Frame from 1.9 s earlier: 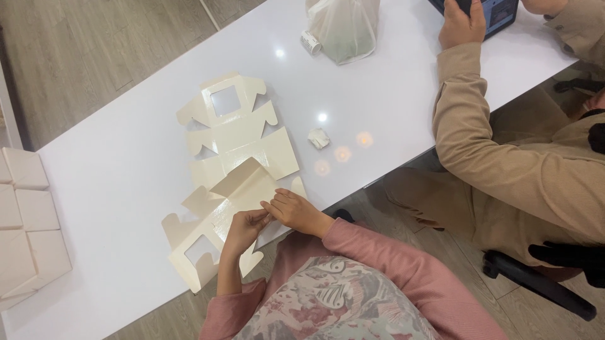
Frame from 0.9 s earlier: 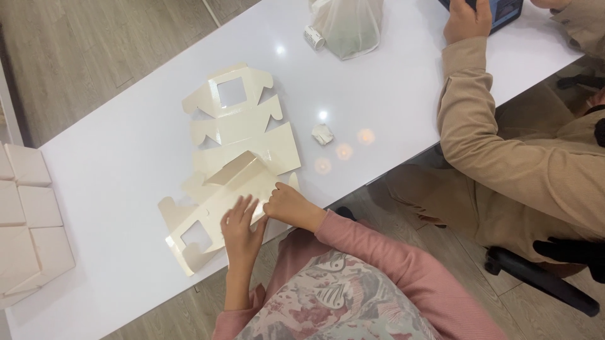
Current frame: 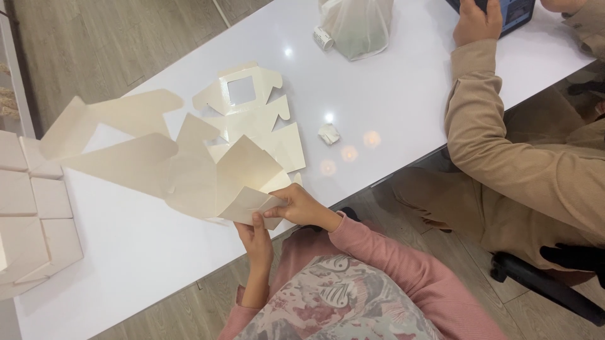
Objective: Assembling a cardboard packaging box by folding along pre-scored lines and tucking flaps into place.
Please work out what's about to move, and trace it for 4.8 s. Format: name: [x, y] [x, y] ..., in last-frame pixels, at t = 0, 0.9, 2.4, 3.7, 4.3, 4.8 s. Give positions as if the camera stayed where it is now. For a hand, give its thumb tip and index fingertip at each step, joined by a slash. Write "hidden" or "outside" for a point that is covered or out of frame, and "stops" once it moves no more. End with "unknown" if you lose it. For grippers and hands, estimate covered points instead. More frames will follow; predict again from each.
cream cardboard box with window lid: [199, 170] [211, 162] [248, 171] [254, 152] [286, 182] [291, 188]
left hand: [255, 213]/[239, 199] [241, 205]/[239, 198] [237, 199]/[239, 174] [295, 201]/[292, 200] [277, 222]/[274, 222] [279, 220]/[287, 195]
right hand: [266, 214]/[262, 206] [265, 203]/[270, 206] [282, 195]/[287, 148] [300, 186]/[304, 156] [305, 180]/[319, 140] [303, 191]/[313, 173]

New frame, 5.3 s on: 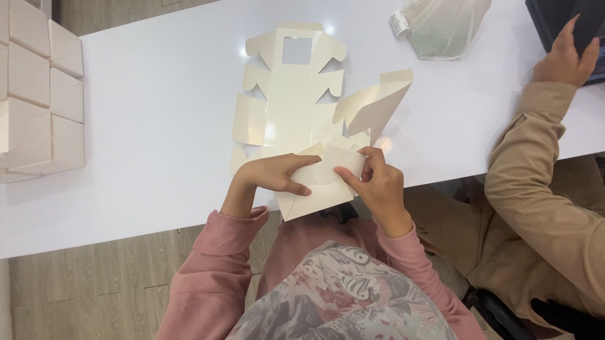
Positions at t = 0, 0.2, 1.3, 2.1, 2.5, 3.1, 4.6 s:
cream cardboard box with window lid: [329, 165] [329, 164] [319, 167] [317, 169] [316, 163] [319, 124] [344, 132]
left hand: [306, 188]/[324, 161] [316, 182]/[330, 162] [310, 180]/[327, 169] [317, 180]/[324, 178] [315, 169]/[317, 171] [321, 158]/[323, 157] [343, 153]/[338, 151]
right hand: [342, 168]/[364, 154] [341, 167]/[363, 154] [323, 185]/[348, 159] [322, 187]/[333, 159] [330, 177]/[344, 143] [338, 175]/[366, 134] [370, 183]/[397, 142]

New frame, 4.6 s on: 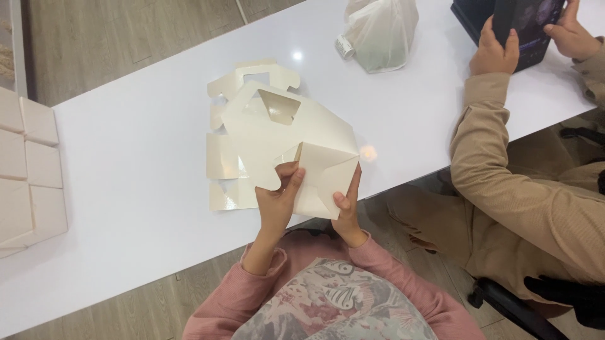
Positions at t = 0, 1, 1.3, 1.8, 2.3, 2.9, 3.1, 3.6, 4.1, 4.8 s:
cream cardboard box with window lid: [301, 151] [288, 160] [297, 162] [281, 169] [251, 163] [336, 205] [327, 214] [240, 189] [236, 193] [237, 220]
left hand: [302, 171]/[299, 170] [323, 190]/[321, 188] [348, 182]/[342, 188] [336, 189]/[329, 200] [288, 188]/[292, 177] [352, 257]/[366, 236] [344, 263]/[357, 245] [274, 232]/[274, 195] [258, 212]/[284, 216] [212, 217]/[211, 169]
right hand: [334, 194]/[354, 151] [328, 205]/[357, 148] [339, 199]/[357, 165] [333, 196]/[359, 162] [290, 208]/[320, 180] [369, 273]/[368, 260] [363, 279]/[358, 270] [294, 235]/[311, 213] [259, 222]/[300, 191] [276, 199]/[257, 212]

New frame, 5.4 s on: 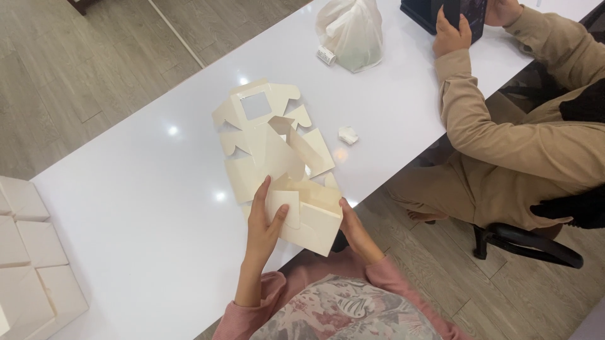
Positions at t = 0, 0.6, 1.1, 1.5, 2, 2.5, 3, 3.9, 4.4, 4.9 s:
cream cardboard box with window lid: [298, 203] [293, 206] [295, 209] [302, 209] [311, 197] [332, 177] [363, 157] [376, 173] [396, 180] [403, 187]
left hand: [286, 204]/[267, 176] [285, 197]/[269, 180] [274, 196]/[273, 183] [299, 236]/[289, 216] [311, 213]/[301, 200] [332, 174]/[317, 161] [363, 163]/[356, 145] [370, 178]/[363, 168] [391, 191]/[386, 174] [411, 204]/[401, 174]
right hand: [342, 195]/[328, 187] [324, 218]/[316, 211] [296, 220]/[291, 208] [322, 230]/[311, 224] [328, 225]/[320, 207] [353, 190]/[338, 173] [372, 161]/[356, 156] [391, 191]/[376, 182] [403, 191]/[387, 185] [398, 199]/[386, 197]

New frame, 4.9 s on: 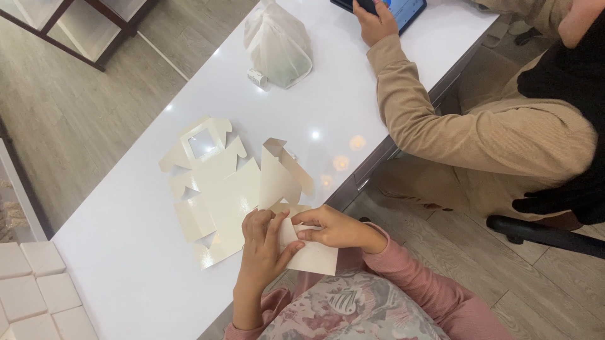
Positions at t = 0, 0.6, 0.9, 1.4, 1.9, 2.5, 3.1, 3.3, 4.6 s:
cream cardboard box with window lid: [298, 222] [293, 226] [292, 226] [290, 226] [286, 219] [284, 215] [278, 200] [242, 200] [250, 209]
left hand: [302, 242]/[285, 213] [289, 236]/[287, 213] [284, 234]/[287, 213] [273, 228]/[280, 210] [268, 226]/[273, 209] [316, 252]/[290, 207] [309, 239]/[269, 210] [258, 245]/[198, 222] [252, 245]/[217, 229]
right hand: [298, 234]/[290, 232] [294, 231]/[287, 236] [294, 229]/[300, 236] [291, 234]/[281, 228] [296, 225]/[295, 222] [293, 214]/[294, 211] [285, 213]/[281, 201] [299, 199]/[301, 160] [296, 222]/[275, 179]

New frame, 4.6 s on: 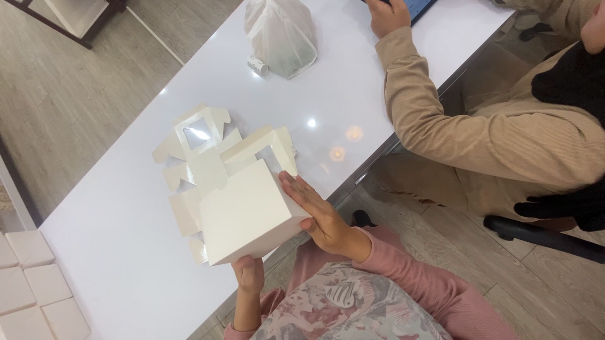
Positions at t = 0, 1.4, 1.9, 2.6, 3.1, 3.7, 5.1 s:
cream cardboard box with window lid: [251, 208] [251, 212] [268, 203] [269, 205] [271, 204] [275, 199] [259, 191]
left hand: [251, 242]/[215, 224] [248, 248]/[222, 230] [247, 248]/[226, 230] [246, 247]/[231, 229] [248, 247]/[234, 225] [247, 247]/[239, 227] [291, 216]/[252, 189]
right hand: [304, 229]/[282, 182] [287, 242]/[283, 185] [306, 231]/[317, 168] [304, 244]/[309, 165] [303, 240]/[309, 161] [307, 238]/[316, 169] [321, 212]/[325, 148]

